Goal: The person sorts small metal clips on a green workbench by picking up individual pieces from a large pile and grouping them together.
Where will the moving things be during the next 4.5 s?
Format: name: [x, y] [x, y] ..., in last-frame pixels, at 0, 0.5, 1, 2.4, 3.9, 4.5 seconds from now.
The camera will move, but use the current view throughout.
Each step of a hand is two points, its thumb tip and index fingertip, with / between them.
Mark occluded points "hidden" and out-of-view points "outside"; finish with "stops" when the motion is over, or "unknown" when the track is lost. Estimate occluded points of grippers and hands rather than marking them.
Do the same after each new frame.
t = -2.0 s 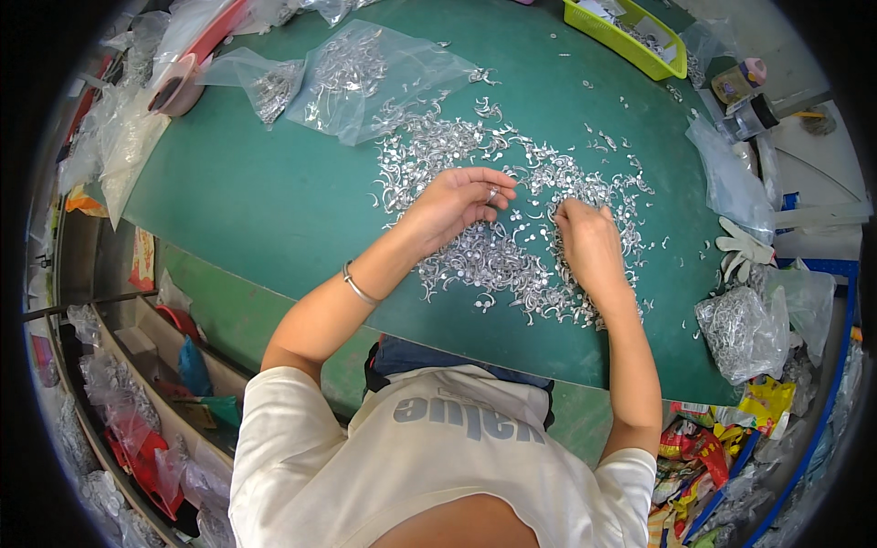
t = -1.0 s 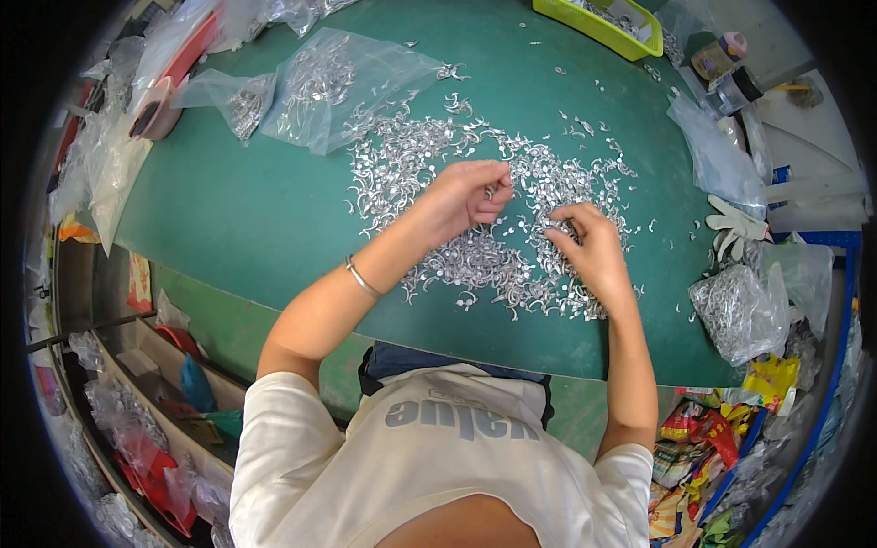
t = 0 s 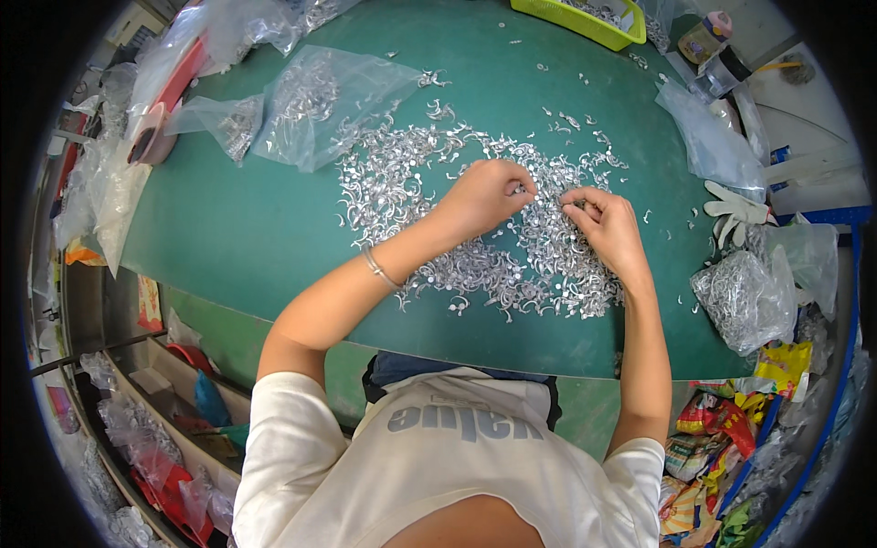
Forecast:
handful of silver metal clips: [517, 189] [511, 185] [539, 235] [541, 209] hidden [537, 228]
small bunch of silver metal clips: hidden [614, 222] [599, 259] [619, 240] hidden [619, 266]
left hand: [525, 196]/[531, 189] [530, 202]/[528, 197] [551, 247]/[555, 231] [562, 218]/[560, 213] [562, 260]/[563, 241] [554, 210]/[559, 215]
right hand: [569, 212]/[569, 204] [586, 220]/[597, 226] [583, 261]/[586, 247] [598, 235]/[601, 236] [581, 257]/[586, 250] [624, 234]/[609, 244]

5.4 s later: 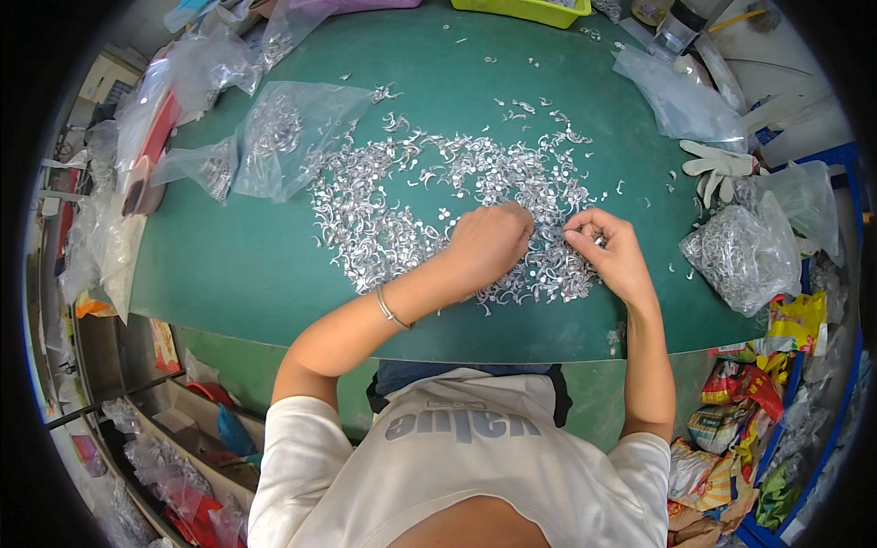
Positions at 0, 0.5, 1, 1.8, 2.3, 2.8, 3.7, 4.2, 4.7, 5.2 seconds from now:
handful of silver metal clips: [503, 218] [505, 217] hidden hidden hidden [467, 209] [453, 188] [462, 199] [488, 236] [495, 242]
small bunch of silver metal clips: [598, 238] hidden hidden [595, 226] [590, 226] [584, 227] [566, 222] [586, 213] [550, 230] [500, 240]
left hand: [523, 236]/[526, 228] [516, 191]/[529, 195] [517, 246]/[517, 230] [502, 240]/[504, 226] [492, 223]/[490, 213] [471, 183]/[480, 197] [457, 168]/[463, 177] [469, 176]/[462, 196] [492, 203]/[511, 212] [490, 196]/[515, 210]
right hand: [569, 235]/[571, 233] [573, 223]/[571, 221] [562, 233]/[566, 225] [573, 221]/[572, 226] [558, 238]/[560, 227] [605, 201]/[592, 213] [574, 190]/[572, 206] [582, 175]/[571, 170] [536, 191]/[517, 184] [501, 211]/[496, 195]

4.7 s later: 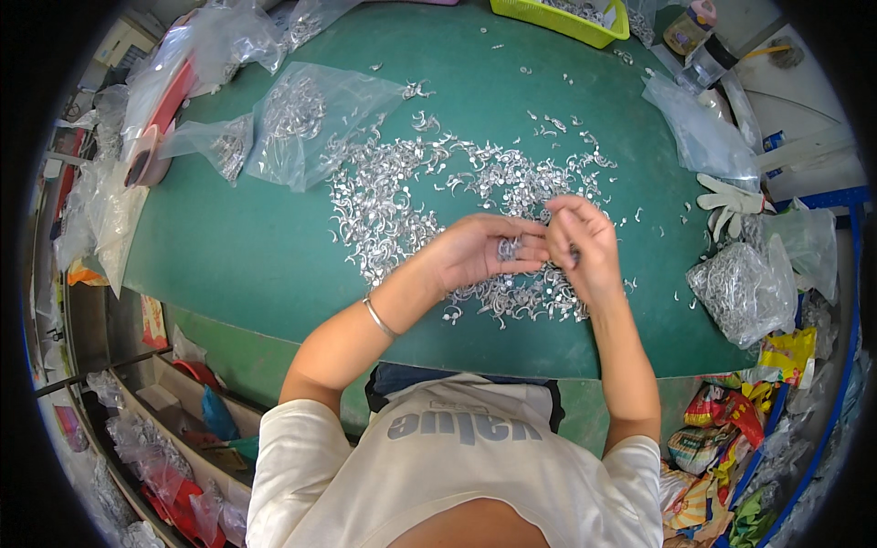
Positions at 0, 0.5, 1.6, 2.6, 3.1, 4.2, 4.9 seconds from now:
handful of silver metal clips: [508, 249] [515, 256] hidden hidden hidden [492, 221] [489, 219]
small bunch of silver metal clips: [573, 252] [522, 256] hidden hidden hidden hidden hidden
left hand: [516, 217]/[533, 228] [515, 210]/[538, 227] [525, 235]/[525, 226] [521, 244]/[518, 242] [524, 241]/[521, 239] [501, 184]/[513, 204] [505, 185]/[522, 196]
right hand: [563, 212]/[546, 202] [529, 229]/[527, 212] [569, 215]/[576, 209] [578, 228]/[586, 225] [604, 193]/[597, 189] [551, 226]/[558, 223] [573, 219]/[576, 220]

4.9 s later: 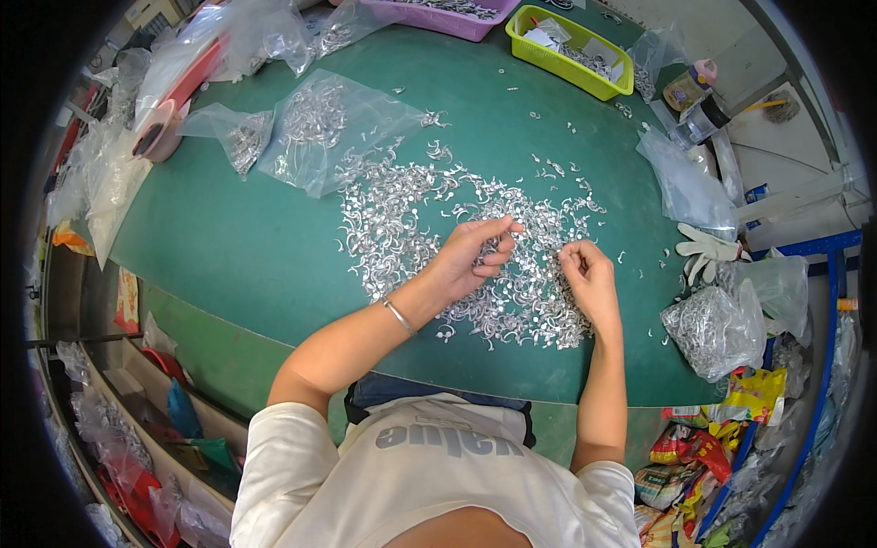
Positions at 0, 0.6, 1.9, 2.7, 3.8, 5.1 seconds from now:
handful of silver metal clips: [488, 248] [486, 248] hidden [461, 232] [478, 264] [520, 274]
left hand: [507, 219]/[520, 231] [506, 220]/[518, 229] [510, 196]/[505, 187] [490, 191]/[476, 236] [501, 228]/[502, 266] [543, 250]/[539, 266]
right hand: [562, 256]/[564, 257] [588, 241]/[577, 238] [551, 281]/[549, 263] [569, 275]/[568, 269] [578, 284]/[581, 276] [602, 289]/[600, 287]

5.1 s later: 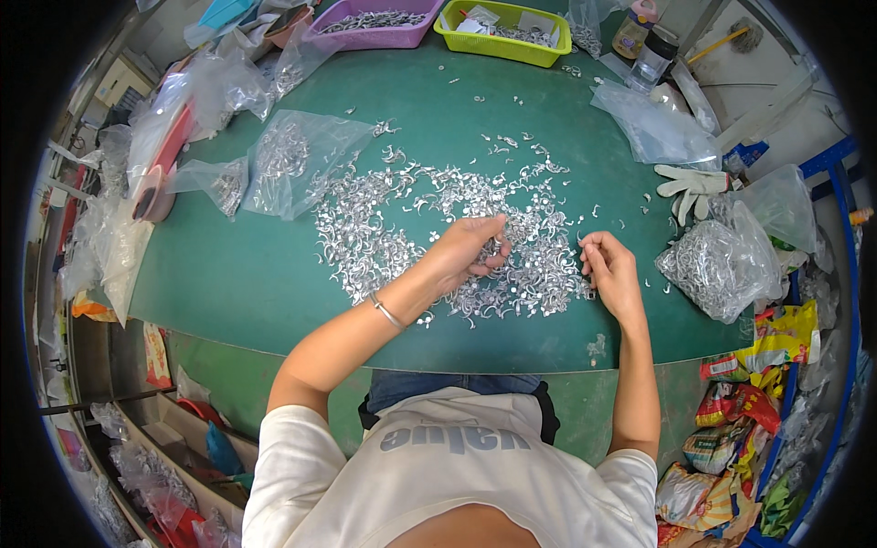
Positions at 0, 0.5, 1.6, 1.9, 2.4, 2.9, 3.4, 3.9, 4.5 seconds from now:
handful of silver metal clips: [489, 249] [496, 260] [500, 293] [333, 192] [273, 150] hidden hidden hidden hidden
left hand: [507, 220]/[507, 237] [524, 234]/[531, 249] [510, 255]/[522, 263] [323, 168]/[329, 166] [251, 125]/[258, 131] [399, 290]/[389, 249] [402, 279]/[415, 256] [396, 285]/[400, 272] [413, 304]/[414, 288]
right hand: [583, 248]/[581, 247] [580, 233]/[577, 239] [525, 307]/[522, 297] [536, 299]/[534, 294] [530, 296]/[527, 289] [442, 320]/[424, 295] [525, 275]/[524, 269] [473, 266]/[469, 255] [473, 275]/[466, 263]

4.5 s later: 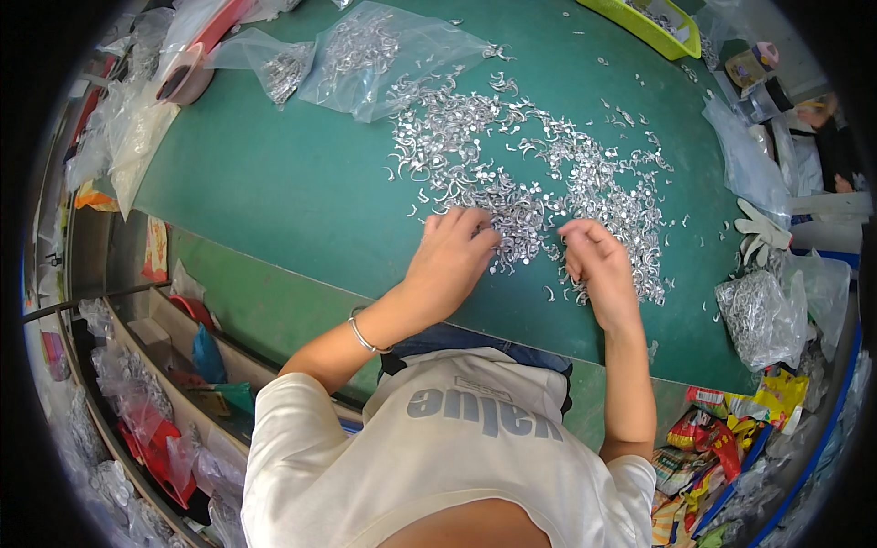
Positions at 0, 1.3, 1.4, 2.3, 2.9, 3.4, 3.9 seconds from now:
left hand: [488, 254]/[498, 238] [486, 230]/[491, 214] [490, 235]/[493, 217] [479, 207]/[481, 202] [479, 228]/[485, 204] [498, 240]/[511, 208] [498, 229]/[513, 205]
right hand: [567, 244]/[562, 230] [527, 247]/[540, 243] [525, 247]/[539, 242] [540, 229]/[542, 222] [579, 197]/[573, 212] [568, 209]/[561, 210] [566, 203]/[564, 198]

